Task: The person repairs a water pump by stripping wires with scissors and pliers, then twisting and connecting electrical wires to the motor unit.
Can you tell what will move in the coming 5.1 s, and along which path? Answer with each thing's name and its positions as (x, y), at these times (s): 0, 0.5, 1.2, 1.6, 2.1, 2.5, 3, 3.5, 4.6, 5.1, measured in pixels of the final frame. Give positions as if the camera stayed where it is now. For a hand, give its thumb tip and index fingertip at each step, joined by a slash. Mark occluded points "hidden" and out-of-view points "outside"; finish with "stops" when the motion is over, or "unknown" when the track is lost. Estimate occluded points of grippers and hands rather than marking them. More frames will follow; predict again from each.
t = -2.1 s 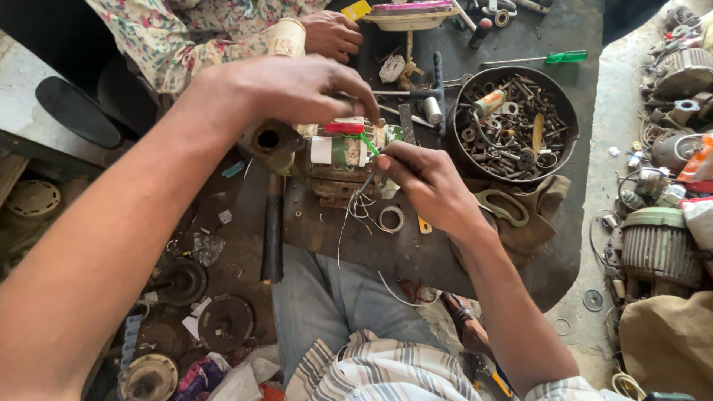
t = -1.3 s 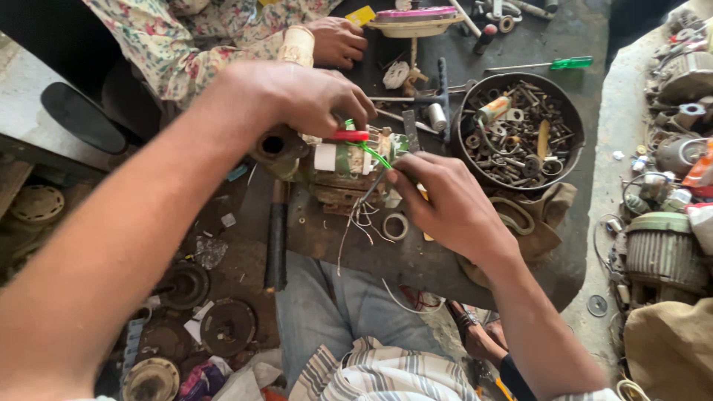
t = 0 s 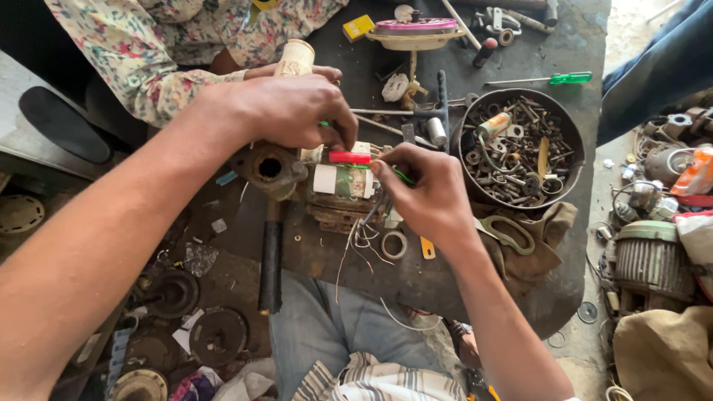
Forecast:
left hand: (331, 149)/(345, 147) (321, 143)/(338, 137) (319, 151)/(351, 142) (329, 150)/(349, 149) (321, 144)/(346, 141) (324, 144)/(350, 140) (319, 148)/(346, 142) (314, 156)/(342, 143) (323, 151)/(345, 143) (317, 154)/(343, 149)
right hand: (374, 167)/(377, 164) (380, 166)/(382, 159) (379, 163)/(380, 159) (380, 172)/(386, 165) (385, 163)/(374, 145) (367, 161)/(362, 149) (370, 160)/(359, 144) (369, 153)/(361, 151) (371, 156)/(348, 112) (375, 165)/(376, 123)

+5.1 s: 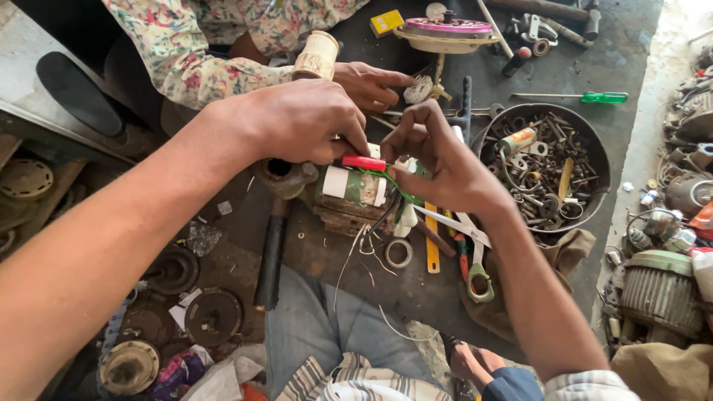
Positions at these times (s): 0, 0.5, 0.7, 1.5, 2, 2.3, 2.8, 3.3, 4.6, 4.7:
green wire: (387, 176) (396, 172) (402, 173) (398, 168) (401, 169) (402, 173) (388, 164) (390, 161) (394, 168) (392, 167)
left hand: (338, 157)/(365, 155) (349, 157)/(374, 149) (352, 158)/(375, 151) (350, 146)/(376, 138) (342, 146)/(376, 138) (350, 137)/(376, 137) (351, 138)/(378, 135) (339, 140)/(379, 135) (390, 133)/(410, 138) (403, 160)/(405, 147)
right hand: (395, 175)/(402, 132) (405, 172)/(419, 152) (407, 176)/(434, 158) (418, 201)/(409, 171) (430, 197)/(423, 179) (425, 203)/(410, 157) (400, 171)/(404, 159) (401, 160)/(410, 151) (411, 180)/(412, 167) (407, 175)/(411, 168)

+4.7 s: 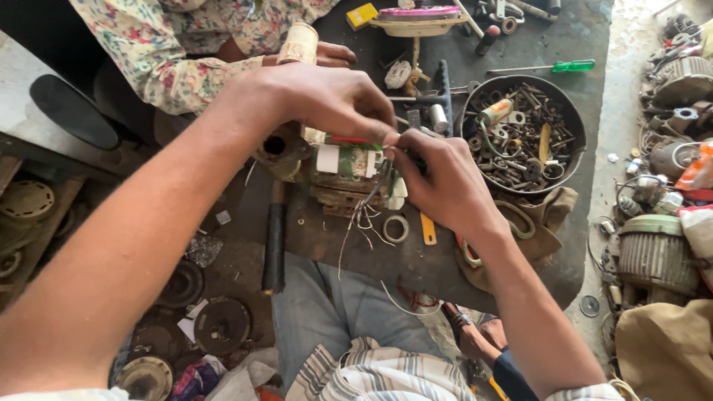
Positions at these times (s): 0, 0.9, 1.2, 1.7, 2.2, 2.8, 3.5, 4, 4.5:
green wire: (374, 147) (386, 151) (388, 153) (367, 120) (374, 139) (384, 152) (390, 163) (387, 172) (370, 179)
bunch of thin white wires: (362, 214) (362, 214) (362, 214) (362, 214) (362, 214) (362, 214) (362, 214) (361, 219) (349, 236)
left hand: (383, 139)/(386, 130) (349, 134)/(362, 128) (322, 123)/(346, 130) (358, 91)/(347, 92) (350, 82)/(357, 83) (349, 185)/(366, 171) (311, 223)/(326, 206) (344, 225)/(351, 210) (324, 221)/(339, 194)
right hand: (388, 150)/(391, 144) (408, 167)/(414, 165) (408, 166)/(415, 165) (389, 162)/(386, 153) (396, 167)/(394, 163) (406, 174)/(399, 156) (385, 205)/(390, 196) (393, 209)/(388, 202) (354, 225)/(352, 213)

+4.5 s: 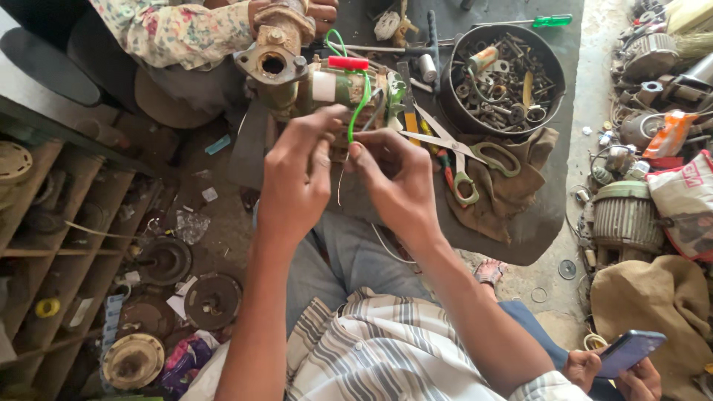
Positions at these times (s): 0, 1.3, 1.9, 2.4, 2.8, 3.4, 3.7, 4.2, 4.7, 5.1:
green wire: (363, 100) (381, 69) (382, 102) (367, 102) (358, 105) (345, 99) (347, 102) (360, 94) stops
bunch of thin white wires: (344, 162) hidden (364, 152) (361, 156) (349, 152) (342, 146) (340, 145) (358, 153) (349, 158) (359, 171)
left hand: (321, 140)/(335, 109) (366, 106)/(376, 85) (345, 114)/(357, 114) (360, 123)/(353, 120) (339, 120)/(341, 121) (327, 126)/(333, 110) (331, 140)/(339, 120) (354, 121)/(362, 110) (350, 136)/(365, 130) (361, 153)/(365, 146)
right hand: (350, 146)/(346, 139) (404, 132)/(390, 101) (393, 145)/(392, 123) (379, 150)/(378, 135) (371, 150)/(357, 121) (389, 191)/(360, 155) (346, 167)/(351, 138) (380, 129)/(377, 113) (375, 147)/(376, 136) (381, 154)/(377, 152)

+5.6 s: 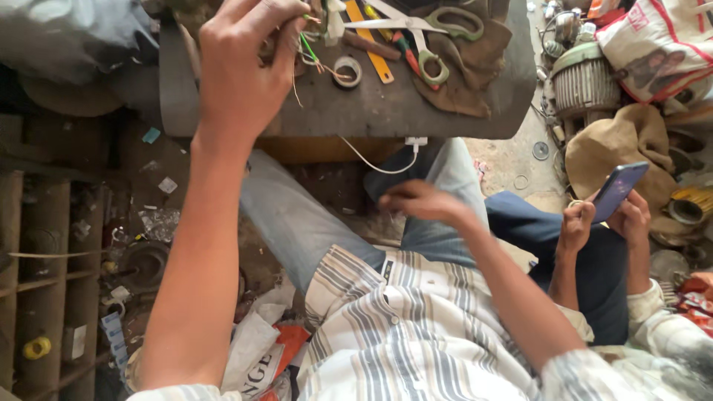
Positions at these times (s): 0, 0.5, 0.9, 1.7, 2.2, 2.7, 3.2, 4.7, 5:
green wire: (308, 47) (306, 38) (284, 23) (341, 126) (289, 11) (304, 16) (334, 24) (338, 10) (338, 10)
bunch of thin white wires: (303, 58) (293, 53) (277, 36) (325, 130) (283, 25) (301, 69) (314, 57) (314, 57) (327, 53)
left hand: (297, 24)/(299, 16) (278, 28)/(281, 20) (267, 1)/outside (328, 183)/(335, 153) (285, 39)/(271, 5) (288, 97)/(288, 75) (302, 149)/(328, 117) (518, 212)/(540, 197) (320, 151)/(339, 120)
right hand: (389, 202)/(389, 209) (361, 242)/(361, 251) (357, 250)/(356, 265) (344, 247)/(346, 259) (323, 215)/(321, 214) (359, 161)/(352, 154) (374, 47)/(369, 36) (363, 137)/(371, 114) (340, 133)/(340, 111)

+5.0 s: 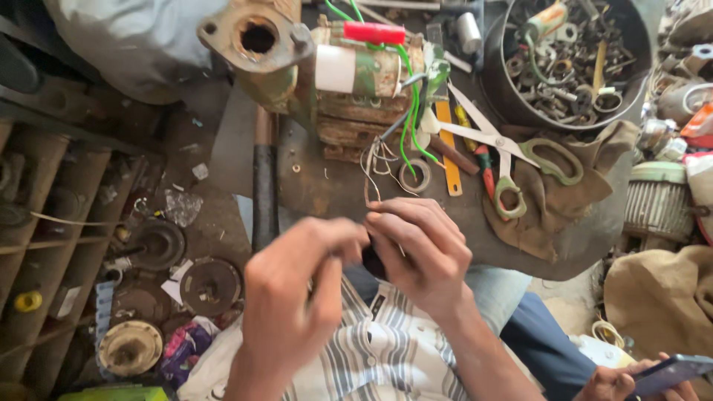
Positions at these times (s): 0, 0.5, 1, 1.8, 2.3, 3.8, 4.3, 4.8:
bunch of thin white wires: (377, 162) (366, 179) (383, 175) (383, 168) (372, 168) (373, 159) (372, 157) (384, 154)
left hand: (343, 257)/(369, 239) (370, 190)/(380, 168) (368, 183)/(368, 168) (374, 187)/(368, 169) (362, 181)/(358, 163) (365, 176)/(358, 164) (370, 176)/(363, 161) (386, 177)/(377, 154)
right hand: (370, 228)/(375, 213) (392, 223)/(399, 216) (414, 205)/(424, 202) (419, 199)/(427, 194) (416, 199)/(426, 193) (418, 176)/(428, 172) (406, 143)/(415, 139) (403, 139)/(411, 132)

